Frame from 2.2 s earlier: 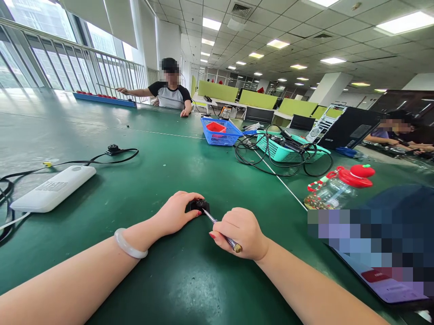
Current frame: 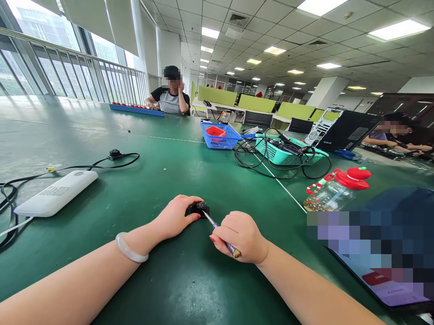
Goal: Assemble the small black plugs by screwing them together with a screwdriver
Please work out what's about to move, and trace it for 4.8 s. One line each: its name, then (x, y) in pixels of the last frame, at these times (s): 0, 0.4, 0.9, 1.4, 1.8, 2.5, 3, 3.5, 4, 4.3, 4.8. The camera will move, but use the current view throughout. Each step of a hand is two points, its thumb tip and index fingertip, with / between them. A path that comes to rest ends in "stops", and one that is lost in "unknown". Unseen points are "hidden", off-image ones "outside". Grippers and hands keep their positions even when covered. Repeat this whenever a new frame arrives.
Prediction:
slim screwdriver with gold end cap: (221, 234) (221, 234) (222, 230) (230, 214) (228, 208) (228, 223) (227, 212) (228, 220) (233, 210) (240, 196) (240, 205)
small black plug insert with metal contacts: hidden hidden (204, 201) (218, 196) (218, 196) (218, 196) (218, 196) (218, 196) (218, 196) (218, 196) (216, 209)
left hand: (198, 214)/(203, 203) (199, 213)/(204, 203) (198, 213)/(204, 203) (199, 217)/(204, 202) (199, 217)/(206, 204) (200, 217)/(203, 202) (200, 218)/(202, 202) (201, 218)/(205, 204) (201, 209)/(205, 195) (190, 203)/(199, 193) (195, 208)/(203, 197)
right hand: (212, 234)/(218, 239) (214, 234)/(219, 241) (215, 230)/(219, 237) (228, 208)/(228, 221) (228, 195)/(227, 210) (221, 216)/(225, 230) (226, 204)/(224, 217) (224, 217)/(221, 225) (231, 208)/(227, 214) (244, 187)/(237, 198) (245, 189)/(237, 208)

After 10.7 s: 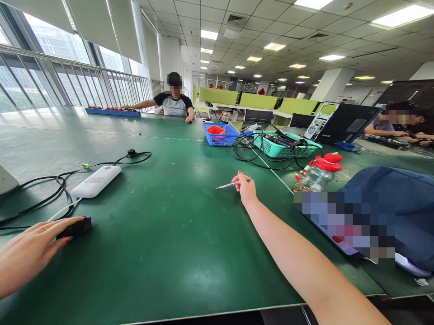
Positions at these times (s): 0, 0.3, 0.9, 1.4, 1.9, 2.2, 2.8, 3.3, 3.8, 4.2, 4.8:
slim screwdriver with gold end cap: (233, 183) (231, 185) (216, 201) (214, 199) (213, 201) (213, 202) (212, 201) (213, 200) (213, 199) (214, 198) (217, 192)
right hand: (238, 170)/(233, 183) (235, 171)/(231, 184) (213, 202)/(213, 205) (210, 199)/(211, 202) (208, 202)/(210, 204) (207, 203)/(211, 205) (207, 202)/(208, 204) (208, 200)/(210, 202) (209, 199)/(209, 201) (209, 198)/(210, 201) (214, 192)/(212, 195)

